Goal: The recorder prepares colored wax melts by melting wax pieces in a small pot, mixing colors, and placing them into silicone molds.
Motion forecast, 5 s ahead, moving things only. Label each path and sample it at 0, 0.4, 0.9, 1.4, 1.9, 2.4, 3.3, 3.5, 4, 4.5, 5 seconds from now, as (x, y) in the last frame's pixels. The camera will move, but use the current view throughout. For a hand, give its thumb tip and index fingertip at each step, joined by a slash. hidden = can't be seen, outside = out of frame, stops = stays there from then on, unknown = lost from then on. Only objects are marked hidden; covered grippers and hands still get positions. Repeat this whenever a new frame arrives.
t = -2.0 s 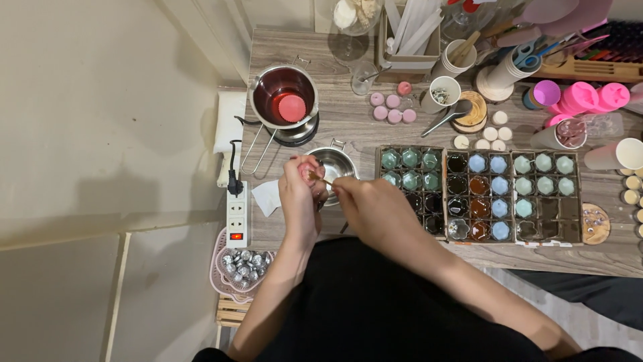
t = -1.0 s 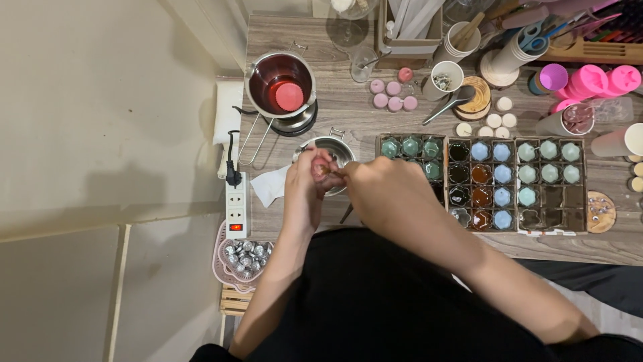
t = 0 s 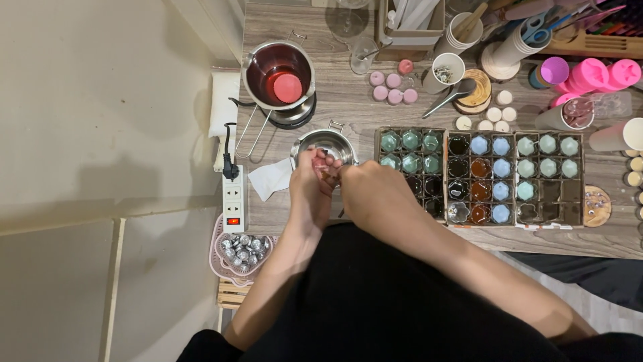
small gold spoon with white handle: (335, 171) (329, 161) (291, 99) (286, 88) (305, 82) (299, 70) (278, 62) (280, 59) (306, 62) (271, 65) (278, 66)
clear tealight cup of red wax: (323, 167) (313, 156) (273, 92) (264, 73) (269, 63) (248, 81) (261, 74) (264, 75) (241, 71) (258, 72) (258, 74)
left hand: (312, 150)/(321, 158) (301, 135)/(310, 142) (251, 71)/(261, 76) (253, 60)/(266, 68) (264, 57)/(272, 65) (224, 62)/(253, 64) (247, 54)/(267, 58) (247, 52)/(264, 56) (218, 48)/(248, 44) (243, 53)/(265, 53) (243, 61)/(259, 55)
right hand: (353, 188)/(358, 192) (335, 161)/(340, 175) (295, 103)/(288, 111) (304, 94)/(298, 101) (318, 88)/(316, 88) (322, 79)/(314, 69) (289, 66)/(278, 58) (296, 61)/(284, 57) (321, 67)/(314, 61) (290, 78)/(279, 63) (297, 73)/(282, 64)

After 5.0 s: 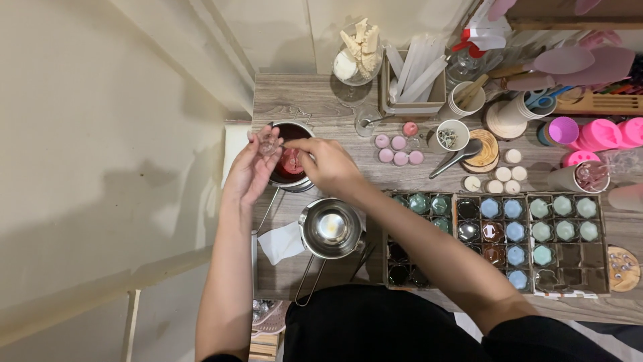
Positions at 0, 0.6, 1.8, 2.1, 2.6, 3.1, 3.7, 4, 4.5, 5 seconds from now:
small gold spoon with white handle: (285, 147) (282, 145) (303, 149) (312, 152) (337, 156) (435, 192) (448, 158) (448, 146) (534, 193) (545, 185)
clear tealight cup of red wax: (267, 147) (269, 150) (264, 139) (267, 144) (305, 155) (413, 203) (439, 169) (438, 162) (435, 153) (435, 153)
left hand: (253, 137)/(269, 129) (257, 142)/(269, 130) (279, 143)/(253, 116) (283, 151)/(253, 119) (300, 158)/(304, 144) (407, 204)/(415, 201) (381, 170)/(385, 171) (393, 167)/(391, 165) (428, 135)/(411, 129) (435, 129)/(419, 127)
right hand: (302, 153)/(289, 143) (299, 154)/(286, 144) (320, 155)/(314, 149) (329, 156)/(325, 153) (335, 181)/(342, 154) (428, 220)/(443, 198) (454, 178)/(458, 156) (453, 165)/(457, 145) (535, 204)/(533, 198) (547, 199)/(542, 195)

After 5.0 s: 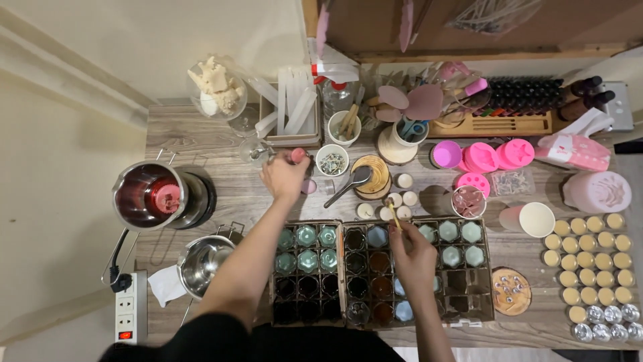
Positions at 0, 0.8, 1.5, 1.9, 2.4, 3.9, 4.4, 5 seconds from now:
small gold spoon with white handle: (395, 215) (222, 266) (152, 315) (147, 317) (118, 300) (100, 195) (108, 195) (109, 190)
clear tealight cup of red wax: (297, 155) (204, 257) (179, 275) (175, 278) (158, 260) (134, 184) stops
left hand: (304, 162)/(291, 160) (167, 261)/(191, 246) (117, 282)/(165, 287) (114, 283)/(157, 295) (99, 265)/(133, 278) (75, 174)/(109, 195) (87, 180)/(117, 197) (89, 167)/(118, 193)
right hand: (393, 231)/(397, 224) (242, 291)/(237, 278) (164, 339)/(170, 317) (159, 343)/(168, 331) (134, 317)/(135, 302) (105, 201)/(112, 195) (113, 201)/(121, 205) (118, 194)/(113, 190)

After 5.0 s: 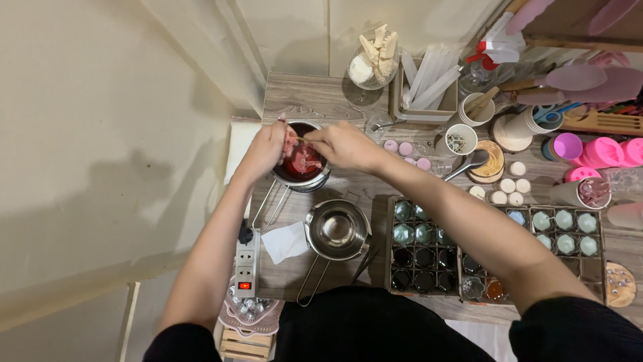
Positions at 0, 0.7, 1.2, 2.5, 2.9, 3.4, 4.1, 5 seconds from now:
small gold spoon with white handle: (302, 140) (304, 138) (309, 138) (298, 142) (304, 144) (288, 148) hidden (301, 142)
clear tealight cup of red wax: (288, 139) (290, 137) (294, 136) (288, 146) (279, 137) (276, 150) (283, 139) (292, 139)
left hand: (280, 115)/(292, 145) (287, 121)/(293, 146) (296, 120)/(294, 149) (283, 132)/(285, 148) (276, 128)/(271, 130) (262, 122)/(280, 148) (269, 125)/(285, 128) (285, 128)/(290, 132)
right hand: (313, 145)/(302, 140) (318, 145)/(308, 137) (334, 149)/(315, 135) (315, 158)/(307, 144) (321, 156)/(311, 142) (305, 155)/(294, 141) (311, 159)/(306, 135) (322, 155)/(309, 139)

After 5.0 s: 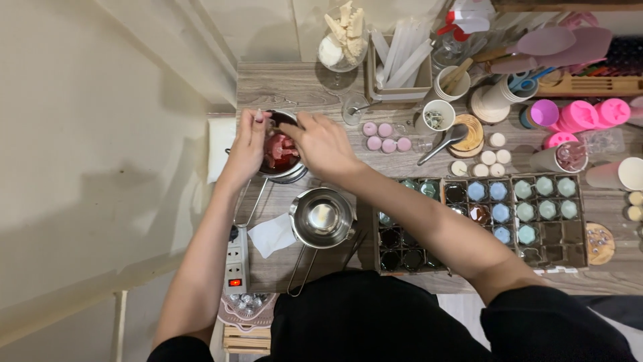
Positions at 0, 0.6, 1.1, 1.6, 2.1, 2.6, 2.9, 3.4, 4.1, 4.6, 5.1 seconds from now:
small gold spoon with white handle: (276, 129) (274, 121) (272, 126) (298, 132) (314, 156) (416, 182) (478, 217) (496, 122) (466, 115) stops
clear tealight cup of red wax: (419, 145) (419, 145) (419, 145) (419, 145) (419, 145) (419, 145) (419, 145) (419, 145) (435, 146) (411, 155) (404, 154)
clear tealight cup of red wax: (267, 127) (263, 122) (258, 123) (243, 115) (229, 159) (339, 193) (398, 148) (393, 153) (391, 161) (391, 155) (385, 154)
left hand: (258, 115)/(265, 120) (254, 112)/(261, 114) (256, 116)/(259, 117) (251, 117)/(244, 103) (212, 165)/(221, 145) (319, 189)/(340, 182) (389, 146)/(394, 146) (384, 150)/(384, 150) (385, 161)/(385, 161) (383, 152)/(377, 148) (378, 150)/(374, 153)
right hand: (299, 141)/(284, 124) (291, 131)/(279, 119) (296, 133)/(281, 123) (313, 140)/(308, 133) (325, 167)/(325, 160) (423, 195)/(415, 188) (484, 234)/(476, 225) (509, 137)/(506, 122) (441, 144)/(450, 138) (423, 149)/(427, 149) (416, 143)/(419, 134)

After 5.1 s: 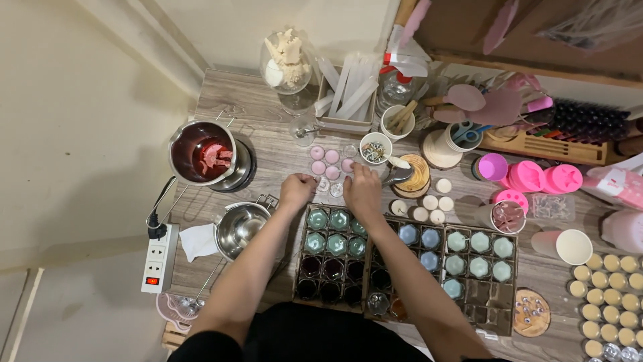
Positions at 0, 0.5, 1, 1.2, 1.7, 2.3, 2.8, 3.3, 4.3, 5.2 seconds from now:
left hand: (314, 180)/(312, 183) (321, 174)/(317, 162) (308, 189)/(302, 179) (300, 197)/(296, 186) (282, 208)/(276, 193) (232, 240)/(223, 223) (207, 252)/(193, 235) (154, 266)/(134, 252) (217, 279)/(218, 231) (226, 264)/(195, 238)
right hand: (346, 178)/(352, 169) (337, 169)/(340, 154) (341, 173)/(340, 159) (358, 192)/(354, 186) (341, 181)/(343, 181) (331, 170)/(339, 167) (267, 159)/(272, 154) (195, 130)/(199, 126) (220, 256)/(219, 226) (376, 242)/(386, 232)

